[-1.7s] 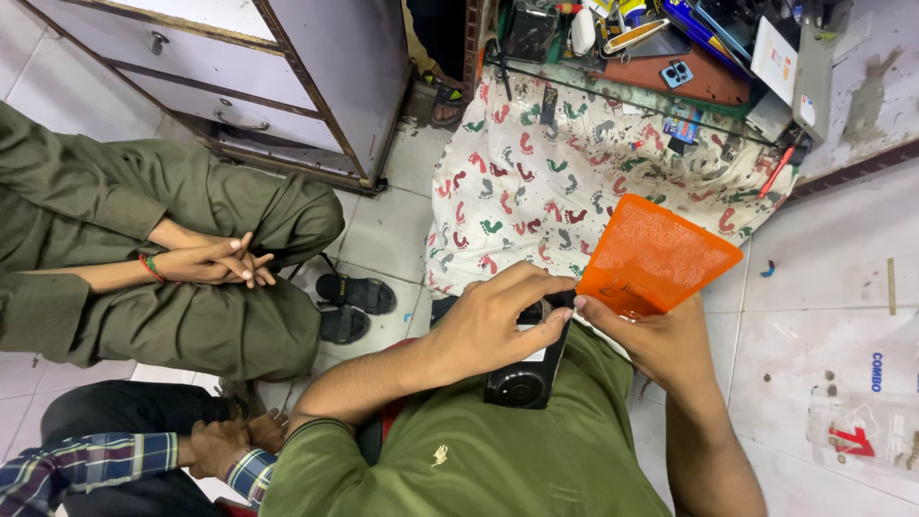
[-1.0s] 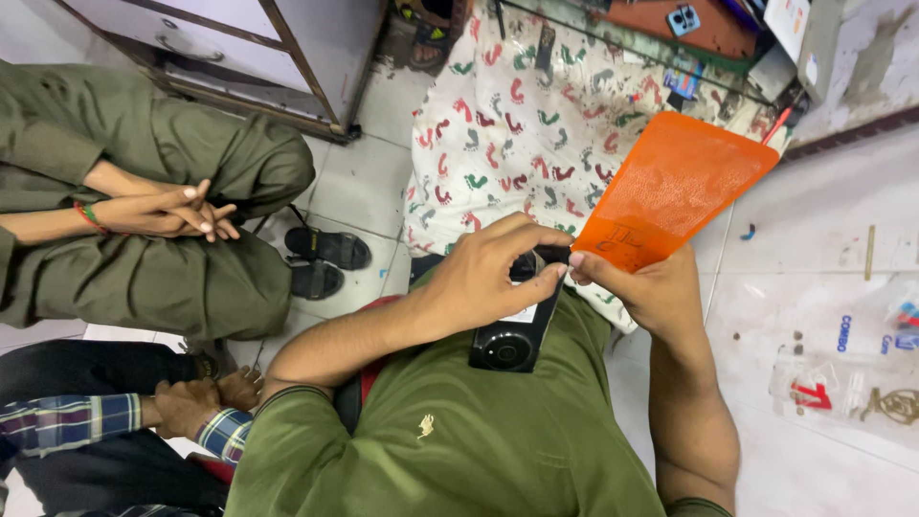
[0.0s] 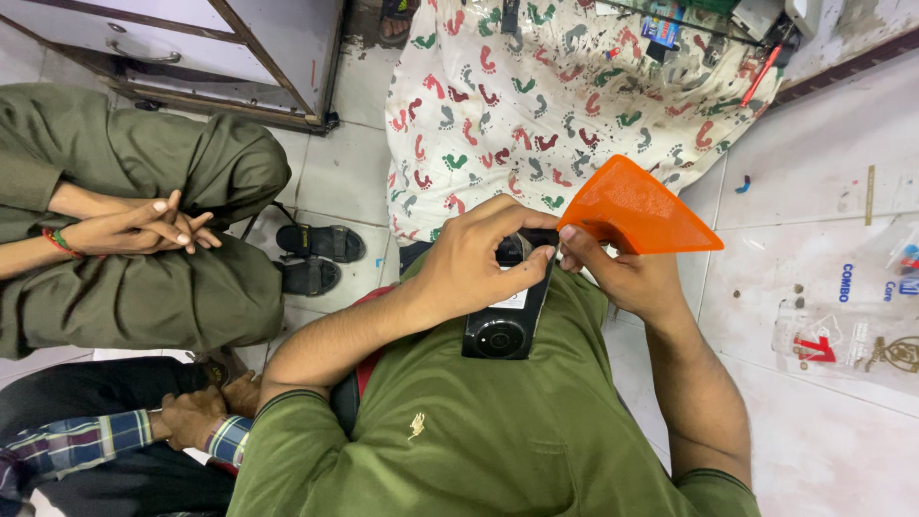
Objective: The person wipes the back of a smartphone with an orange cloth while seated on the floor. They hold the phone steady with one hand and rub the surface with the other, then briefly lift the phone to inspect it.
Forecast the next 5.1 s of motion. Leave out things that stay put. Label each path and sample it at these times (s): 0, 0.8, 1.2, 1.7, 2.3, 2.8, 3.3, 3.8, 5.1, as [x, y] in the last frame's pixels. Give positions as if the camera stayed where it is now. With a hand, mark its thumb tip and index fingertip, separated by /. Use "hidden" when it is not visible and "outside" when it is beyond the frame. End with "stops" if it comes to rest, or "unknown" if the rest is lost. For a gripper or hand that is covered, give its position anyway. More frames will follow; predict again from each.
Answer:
black smartphone with white label: [510, 294] [505, 297] [503, 293] [503, 293] [518, 293] [504, 281] [434, 294] [434, 301] [454, 288]
orange plastic film sheet: [632, 213] [619, 203] [611, 206] [621, 209] [642, 164] [622, 169] [559, 234] [548, 245] [572, 231]
left hand: [545, 254]/[554, 222] [546, 252]/[551, 227] [540, 249]/[540, 222] [540, 246]/[543, 219] [562, 252]/[566, 222] [499, 174]/[562, 217] [487, 214]/[502, 287] [492, 231]/[501, 293] [511, 220]/[525, 271]
right hand: [570, 231]/[568, 232] [566, 243]/[566, 245] [558, 240]/[555, 240] [560, 241]/[559, 247] [583, 238]/[586, 237] [572, 229]/[572, 223] [515, 274]/[516, 276] [515, 280]/[515, 285] [532, 267]/[529, 273]

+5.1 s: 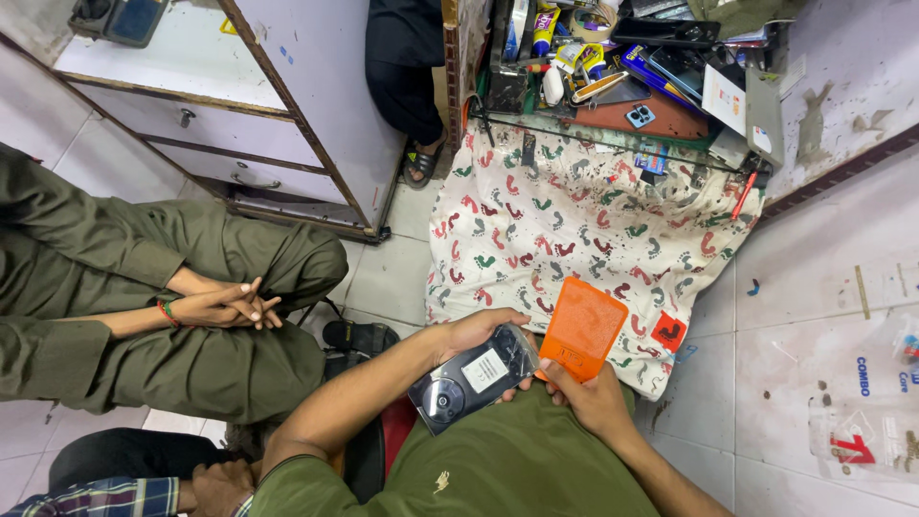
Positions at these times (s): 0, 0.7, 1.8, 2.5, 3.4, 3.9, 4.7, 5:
black smartphone with white label: [475, 378] [477, 389] [503, 340] [518, 356] [520, 370] stops
orange plastic film sheet: [582, 332] [582, 339] [675, 350] [701, 325] [598, 431] [597, 423] [595, 419] [605, 416]
left hand: [526, 318]/[539, 364] [529, 331]/[536, 369] [517, 263]/[560, 289] [520, 285]/[572, 314] [525, 319]/[572, 328] [517, 312]/[560, 325] stops
right hand: [547, 363]/[545, 370] [551, 383]/[551, 379] [596, 331]/[593, 326] [607, 312]/[602, 308] [580, 350]/[586, 324] [578, 344]/[576, 321] [576, 354]/[578, 323] [580, 347]/[580, 321]

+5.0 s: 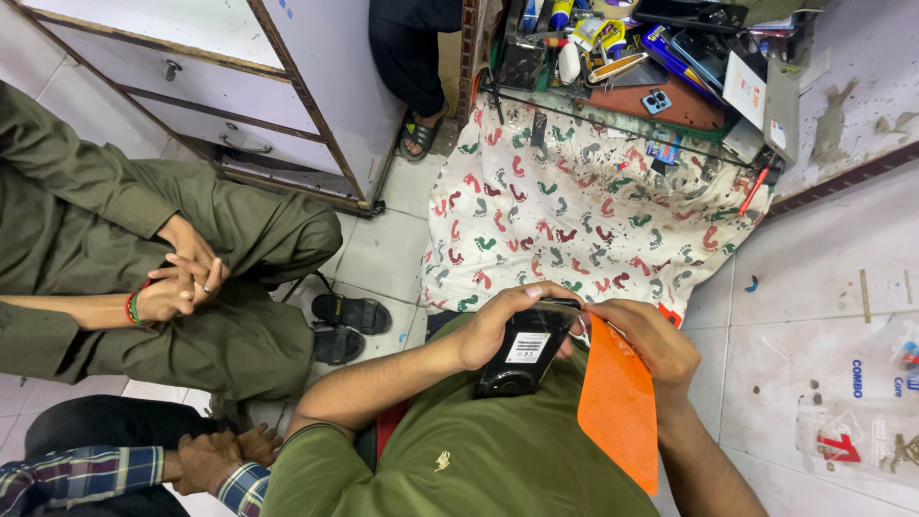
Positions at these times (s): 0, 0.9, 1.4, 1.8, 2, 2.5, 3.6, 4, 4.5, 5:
black smartphone with white label: [527, 349] [531, 347] [531, 353] [538, 350] [538, 351] [531, 345] [494, 367] [493, 363] [488, 366] [483, 370]
orange plastic film sheet: [619, 401] [597, 403] [578, 417] [631, 439] [632, 441] [601, 356] [600, 324] [598, 336] [585, 348] [589, 340]
left hand: [534, 287]/[580, 306] [536, 286]/[579, 304] [539, 306]/[583, 317] [543, 324]/[586, 322] [540, 325]/[587, 322] [532, 283]/[574, 307] [557, 318]/[562, 369] [555, 312]/[559, 367] [549, 318]/[556, 369] [546, 324]/[550, 375]
right hand: [595, 329]/[598, 302] [578, 333]/[598, 304] [583, 335]/[596, 313] [598, 335]/[605, 318] [594, 340]/[603, 323] [575, 330]/[595, 300] [565, 368]/[570, 370] [567, 354]/[568, 356] [563, 358]/[562, 367] [560, 367]/[562, 374]

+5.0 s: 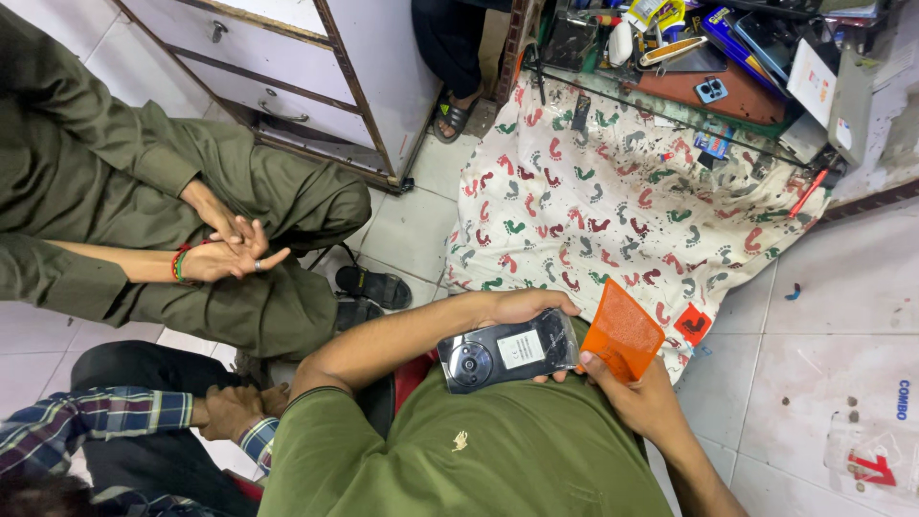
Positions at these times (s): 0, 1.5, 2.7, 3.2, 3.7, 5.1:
orange plastic film sheet: [622, 332] [631, 324] [630, 338] [631, 328] [654, 320] [642, 344]
left hand: [578, 311]/[577, 363] [575, 299]/[577, 353] [578, 301]/[580, 352] [572, 311]/[569, 358] [586, 324]/[578, 370] [566, 290]/[583, 338]
right hand: [588, 356]/[590, 364] [597, 343]/[592, 352] [595, 344]/[592, 346] [588, 361]/[583, 363] [594, 333]/[590, 342] [589, 347]/[594, 342]

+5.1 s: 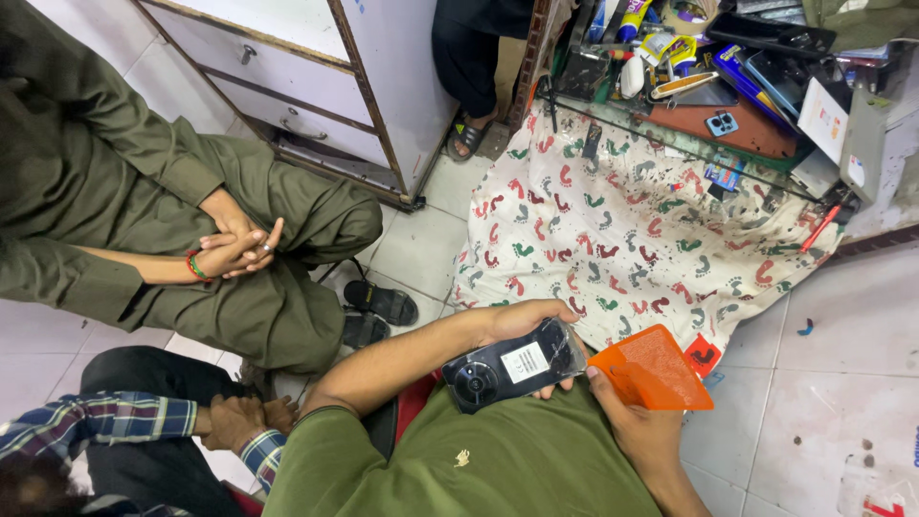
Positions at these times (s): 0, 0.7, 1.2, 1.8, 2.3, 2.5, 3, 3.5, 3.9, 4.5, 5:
orange plastic film sheet: [650, 372] [655, 366] [633, 377] [639, 375] [649, 362] [653, 353] [652, 348] [646, 359] [648, 362] [637, 377] [641, 364]
left hand: [576, 314]/[590, 363] [577, 312]/[591, 360] [575, 308]/[589, 359] [576, 309]/[591, 354] [576, 313]/[586, 359] [578, 315]/[587, 364] [586, 328]/[582, 373] [587, 346]/[575, 396] [590, 346]/[576, 398] [592, 351]/[580, 396] [591, 350]/[584, 393]
right hand: [596, 372]/[602, 367] [601, 368]/[604, 368] [600, 372]/[607, 361] [597, 372]/[605, 360] [599, 367]/[602, 361] [597, 367]/[602, 369] [596, 370]/[596, 368] [596, 387]/[596, 388] [597, 393]/[597, 395] [597, 382]/[598, 381] [594, 387]/[592, 382]

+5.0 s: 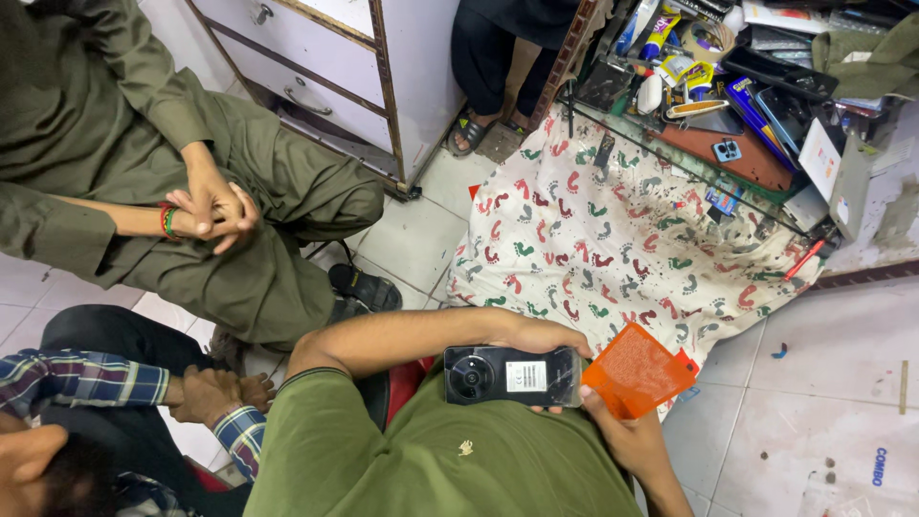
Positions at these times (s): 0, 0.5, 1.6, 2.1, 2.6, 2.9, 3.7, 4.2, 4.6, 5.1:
black smartphone with white label: [513, 376] [518, 387] [523, 387] [525, 388] [524, 391] [519, 389] [521, 392] [515, 399] [516, 392] [518, 388]
orange plastic film sheet: [636, 372] [643, 386] [641, 365] [636, 359] [612, 347] [600, 378] [608, 372] [604, 383] [601, 359] [602, 357]
left hand: [590, 354]/[578, 395] [599, 359]/[599, 397] [603, 363]/[603, 396] [604, 367]/[597, 400] [609, 362]/[612, 401] [603, 368]/[605, 406] [603, 366]/[595, 406] [597, 372]/[602, 398] [592, 362]/[596, 392] [598, 362]/[598, 389]
right hand: [588, 391]/[585, 385] [598, 378]/[594, 376] [594, 381]/[589, 387] [593, 373]/[591, 383] [595, 373]/[594, 391] [590, 396]/[584, 393] [596, 383]/[603, 397] [589, 393]/[590, 402] [588, 370]/[588, 381] [587, 366]/[590, 381]

